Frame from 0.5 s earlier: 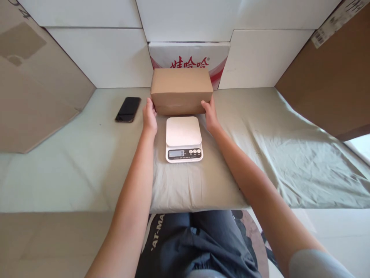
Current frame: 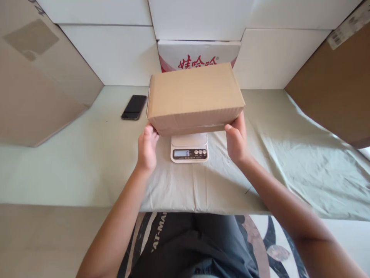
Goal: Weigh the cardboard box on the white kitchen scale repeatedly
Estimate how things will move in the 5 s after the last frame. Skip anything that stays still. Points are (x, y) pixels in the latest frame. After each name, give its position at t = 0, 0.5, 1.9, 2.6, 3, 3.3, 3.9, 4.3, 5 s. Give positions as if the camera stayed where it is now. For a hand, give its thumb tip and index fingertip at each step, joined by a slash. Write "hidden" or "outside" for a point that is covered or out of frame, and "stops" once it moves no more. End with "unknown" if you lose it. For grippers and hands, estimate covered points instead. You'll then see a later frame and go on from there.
small brown cardboard box: (194, 100) (193, 113) stops
left hand: (144, 125)/(163, 115) (148, 131)/(164, 121) (121, 132)/(128, 113) (132, 130)/(140, 115) (132, 130)/(141, 115) (132, 131)/(141, 115) (140, 133)/(152, 115) (141, 132)/(153, 115) (144, 132)/(159, 117)
right hand: (224, 123)/(224, 99) (219, 135)/(219, 113) (249, 121)/(248, 108) (243, 122)/(239, 112) (242, 122)/(238, 112) (242, 122)/(238, 110) (239, 124)/(235, 110) (240, 124)/(235, 109) (241, 125)/(225, 110)

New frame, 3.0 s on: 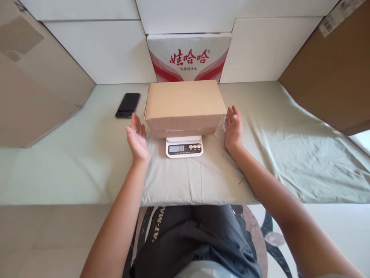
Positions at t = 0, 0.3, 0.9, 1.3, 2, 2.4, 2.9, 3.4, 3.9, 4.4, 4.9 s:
small brown cardboard box: (185, 109) (185, 109) (185, 109) (185, 109) (185, 109) (184, 110) (185, 84) (182, 89) stops
left hand: (125, 128)/(134, 113) (125, 129)/(135, 113) (133, 130)/(145, 112) (134, 129)/(146, 112) (136, 129)/(152, 113) (137, 128)/(155, 113) (128, 89)/(156, 88) (144, 88)/(161, 90) (145, 90)/(160, 91) (142, 95)/(156, 90) (145, 92)/(160, 90)
right hand: (234, 115)/(231, 105) (234, 115)/(231, 104) (231, 116)/(228, 103) (231, 117)/(227, 103) (231, 118)/(217, 104) (229, 118)/(211, 103) (228, 87)/(213, 75) (209, 88)/(203, 81) (209, 89)/(205, 82) unknown

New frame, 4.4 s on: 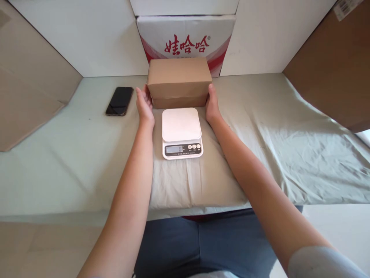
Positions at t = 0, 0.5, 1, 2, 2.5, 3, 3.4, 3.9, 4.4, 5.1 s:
small brown cardboard box: (179, 83) (179, 83) (179, 83) (180, 96) (181, 107) stops
left hand: (134, 89)/(151, 84) (137, 86)/(154, 84) (135, 83)/(154, 85) (124, 127)/(145, 111) (129, 135)/(150, 115) (129, 134)/(149, 117) (119, 136)/(132, 113) (118, 131)/(136, 113) (113, 133)/(138, 113) (116, 132)/(140, 114)

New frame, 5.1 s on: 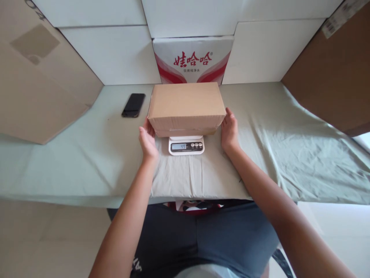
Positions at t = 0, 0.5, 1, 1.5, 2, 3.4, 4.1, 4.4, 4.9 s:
small brown cardboard box: (186, 110) (186, 110) (186, 110) (186, 110) (186, 110) (187, 109) (186, 106) (188, 86) (185, 87)
left hand: (133, 128)/(151, 116) (132, 129)/(153, 115) (138, 127)/(152, 115) (139, 127)/(152, 115) (141, 128)/(152, 114) (142, 128)/(151, 114) (142, 126)/(157, 112) (128, 90)/(151, 89) (150, 88)/(163, 90)
right hand: (232, 113)/(224, 107) (231, 114)/(223, 107) (231, 114)/(223, 107) (230, 115)/(223, 108) (233, 118)/(222, 106) (231, 119)/(220, 104) (223, 115)/(211, 103) (229, 96)/(213, 87) (214, 89)/(206, 81)

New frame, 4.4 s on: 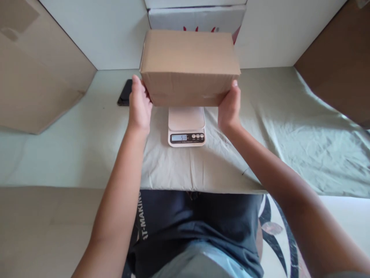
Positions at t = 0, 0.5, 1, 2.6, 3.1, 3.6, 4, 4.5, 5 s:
small brown cardboard box: (190, 69) (186, 71) (186, 76) (187, 76) (187, 76) (185, 59) (182, 62) (187, 89) (188, 94)
left hand: (120, 71)/(148, 72) (147, 72)/(162, 75) (141, 79)/(162, 80) (148, 82)/(160, 79) (150, 76)/(163, 82) unknown
right hand: (237, 81)/(218, 70) (220, 73)/(210, 65) (218, 75)/(209, 71) (215, 75)/(211, 72) unknown

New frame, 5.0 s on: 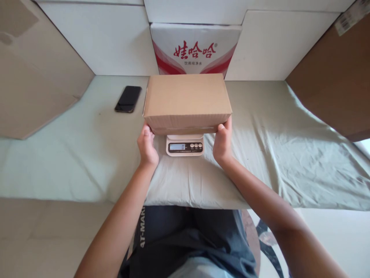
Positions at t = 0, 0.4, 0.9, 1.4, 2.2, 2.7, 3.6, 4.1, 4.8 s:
left hand: (145, 130)/(155, 116) (143, 131)/(153, 118) (144, 131)/(155, 117) (136, 125)/(143, 110) (129, 125)/(151, 110) (133, 125)/(152, 109) (135, 123)/(152, 110) (136, 123)/(154, 112) (138, 123)/(154, 123)
right hand: (217, 125)/(219, 103) (216, 127)/(218, 106) (217, 125)/(219, 105) (242, 114)/(238, 100) (235, 116)/(230, 97) (236, 116)/(230, 95) (233, 116)/(225, 99) (231, 116)/(223, 102) (232, 115)/(220, 106)

